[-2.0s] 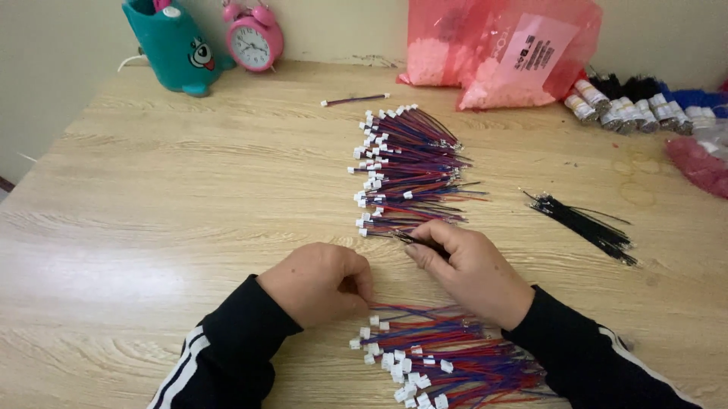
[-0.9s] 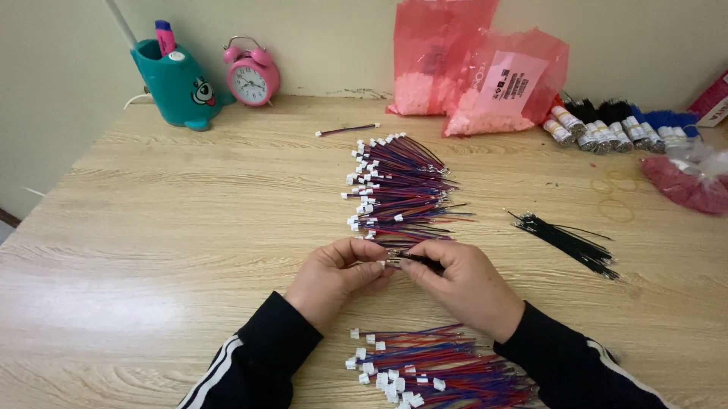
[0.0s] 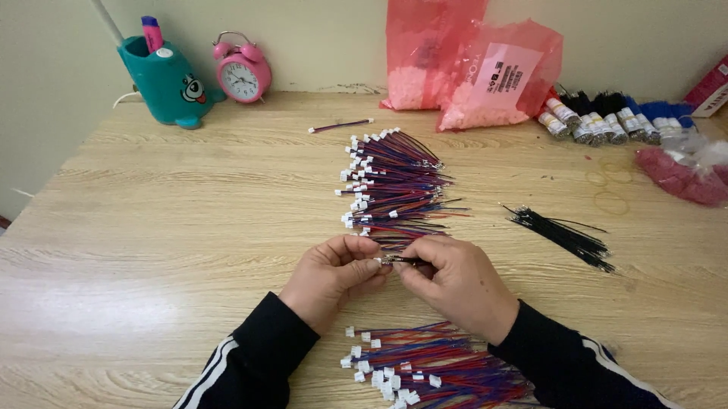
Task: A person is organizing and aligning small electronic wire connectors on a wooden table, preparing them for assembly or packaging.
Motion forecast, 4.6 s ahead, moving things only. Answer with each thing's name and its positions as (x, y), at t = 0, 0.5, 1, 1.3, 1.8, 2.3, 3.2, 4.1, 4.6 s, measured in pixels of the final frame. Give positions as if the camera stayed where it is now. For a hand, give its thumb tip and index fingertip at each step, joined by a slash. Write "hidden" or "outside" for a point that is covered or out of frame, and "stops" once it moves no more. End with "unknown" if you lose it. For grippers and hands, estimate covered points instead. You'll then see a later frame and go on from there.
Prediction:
small bunch of black wires: (414, 262) (412, 263) (411, 256) (446, 219) (390, 249) (408, 220) (406, 237) stops
red and blue wire with white connector: (388, 264) (388, 264) (389, 255) (377, 251) (366, 251) hidden hidden hidden hidden
red and blue wire with white connector: (398, 329) (398, 329) (398, 329) (398, 329) (402, 323) (401, 259) (383, 248) (379, 245) (403, 266)
left hand: (379, 262)/(376, 247) (377, 268)/(372, 255) (385, 257)/(378, 242) (356, 260)/(359, 227) (353, 336)/(356, 326) (363, 252)/(366, 247) (375, 247)/(377, 240) (367, 246)/(371, 236) (365, 245)/(372, 235)
right hand: (400, 266)/(400, 268) (398, 268)/(401, 276) (401, 257)/(393, 256) (436, 217)/(420, 215) (387, 257)/(394, 260) (395, 226)/(396, 233) (389, 247)/(383, 243) stops

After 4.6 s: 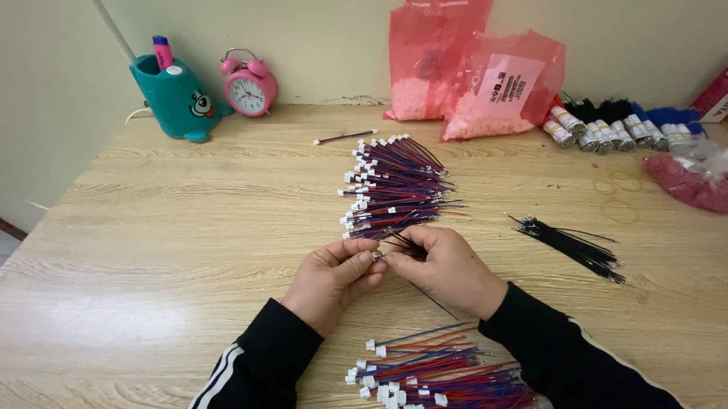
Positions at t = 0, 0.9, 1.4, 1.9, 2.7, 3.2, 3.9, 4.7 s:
small bunch of black wires: (409, 247) (403, 238) (386, 238) (385, 248) (397, 262) (408, 250) (405, 257) (402, 260)
red and blue wire with white connector: (407, 278) (384, 250) (375, 241) hidden hidden hidden hidden hidden
red and blue wire with white connector: (417, 334) (417, 334) (417, 334) (403, 289) (381, 263) stops
red and blue wire with white connector: (427, 344) (427, 344) (427, 344) (423, 319) stops
left hand: (370, 256)/(376, 246) (376, 249)/(376, 234) (369, 354)/(376, 321) (367, 298)/(374, 281) (378, 266)/(376, 262) (370, 260)/(375, 253) (367, 262)/(373, 251) (371, 265)/(372, 246)
right hand: (388, 259)/(388, 255) (392, 241)/(385, 248) (390, 244)/(387, 254) (391, 259)/(383, 259) (385, 262)/(381, 269) (390, 255)/(386, 256) (391, 258)/(383, 257) (391, 263)/(389, 263)

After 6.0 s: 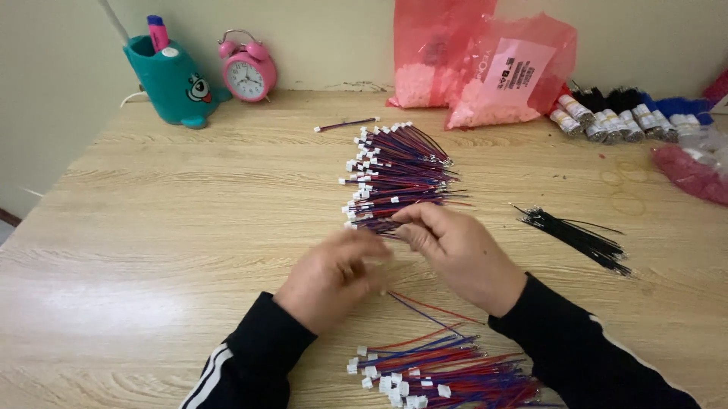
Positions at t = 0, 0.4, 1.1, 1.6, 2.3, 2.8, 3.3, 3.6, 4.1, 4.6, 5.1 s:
small bunch of black wires: (409, 223) (404, 239) (414, 242) (414, 244) (410, 249) (409, 247) (406, 248) (406, 248) (404, 219) (397, 255) (408, 240)
red and blue wire with white connector: (430, 311) (410, 276) (388, 255) (385, 253) (382, 254) (381, 251) (381, 249) (381, 248) (386, 238) (380, 245) (380, 245)
red and blue wire with white connector: (412, 341) (412, 341) (412, 341) (412, 341) (412, 341) (412, 341) (412, 341) (412, 341) (412, 341) (410, 333) (397, 281)
left hand: (386, 284)/(394, 255) (380, 268)/(383, 258) (377, 253)/(383, 246) (370, 251)/(375, 237) (370, 241)/(377, 244) (368, 237)/(376, 244) (370, 236)/(375, 244) (373, 239)/(377, 246) (369, 231)/(362, 216) (375, 348)/(379, 336) (372, 277)/(377, 272)
right hand: (401, 228)/(394, 228) (401, 239)/(400, 251) (396, 246)/(395, 248) (394, 252)/(396, 252) (394, 257)/(394, 254) (393, 252)/(395, 250) (390, 253)/(393, 253) (389, 253)/(389, 254) (401, 220)/(392, 216) (387, 265)/(393, 269) (399, 245)/(394, 246)

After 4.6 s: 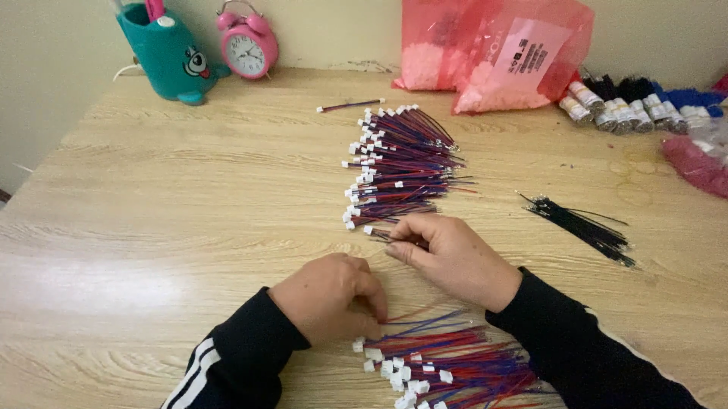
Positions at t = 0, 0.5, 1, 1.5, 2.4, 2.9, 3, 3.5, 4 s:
small bunch of black wires: (400, 240) (412, 225) stops
red and blue wire with white connector: (419, 317) (405, 263) (385, 244) (384, 245) (385, 244) (386, 243) stops
left hand: (376, 332)/(379, 320) (373, 262)/(379, 257) (365, 234)/(374, 237) (369, 235)/(380, 237) (372, 232)/(381, 234) (372, 233)/(380, 233) (372, 232)/(381, 232) (374, 239)/(381, 230) (375, 239)/(381, 231)
right hand: (390, 249)/(396, 253) (403, 229)/(397, 231) (395, 237)/(393, 241) (393, 246)/(395, 247) (393, 242)/(400, 250) (394, 244)/(400, 250) (394, 240)/(401, 248) (400, 230)/(404, 243) (400, 238)/(404, 244)

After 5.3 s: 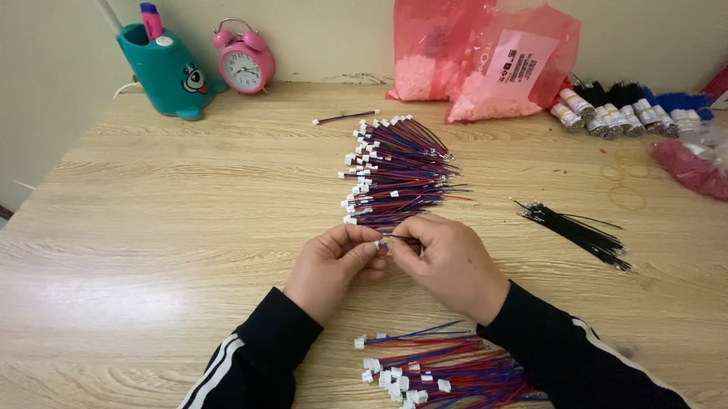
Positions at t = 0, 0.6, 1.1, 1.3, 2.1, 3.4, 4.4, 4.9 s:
small bunch of black wires: (405, 239) (401, 217) (404, 236) (401, 237) (407, 238) (403, 253) (403, 255) hidden
red and blue wire with white connector: (408, 336) (408, 336) (409, 338) (408, 343) (413, 298) (383, 255) (384, 257) (401, 237)
red and blue wire with white connector: hidden hidden (430, 328) (430, 328) (430, 328) (430, 328) (430, 328) (395, 322)
red and blue wire with white connector: hidden hidden hidden hidden (410, 312) (373, 350) stops
left hand: (374, 245)/(380, 237) (363, 238)/(367, 211) (361, 338)/(372, 326) (363, 319)/(374, 322) (364, 291)/(371, 280) (370, 256)/(374, 235) (377, 258)/(376, 236) (361, 235)/(364, 218)
right hand: (392, 240)/(395, 250) (400, 218)/(393, 217) (393, 237)/(394, 246) (391, 239)/(391, 245) (403, 244)/(395, 246) (392, 252)/(392, 260) (388, 253)/(393, 262) (397, 337)/(412, 314)

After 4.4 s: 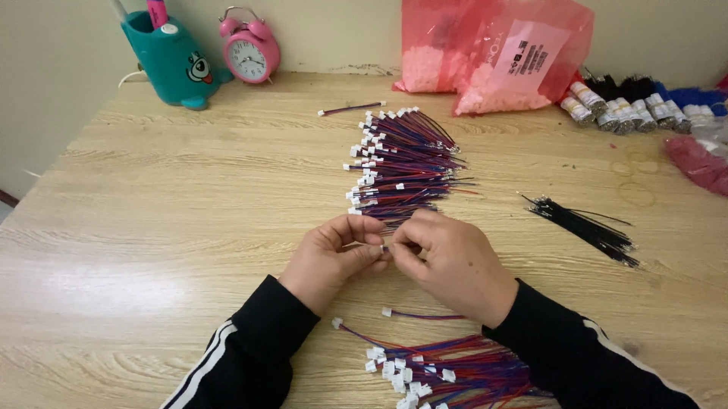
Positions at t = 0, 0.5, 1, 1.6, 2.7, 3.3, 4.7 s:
red and blue wire with white connector: (388, 249) (405, 229) (410, 227) hidden hidden hidden hidden
red and blue wire with white connector: (432, 317) (398, 313) (403, 254) (403, 244) (414, 265) (414, 270) (445, 313)
small bunch of black wires: hidden hidden hidden hidden (540, 208) (582, 165) (515, 240)
left hand: (380, 249)/(380, 228) (365, 227)/(368, 209) (361, 243)/(375, 226) (373, 245)/(369, 233) (375, 255)/(381, 248) (374, 259)/(380, 253) (586, 180)/(552, 133)
right hand: (392, 245)/(397, 254) (399, 329)/(415, 306) (402, 255)/(413, 262) (402, 246)/(414, 252) (546, 216)/(560, 220) (586, 172)/(594, 196) (529, 252)/(496, 257)

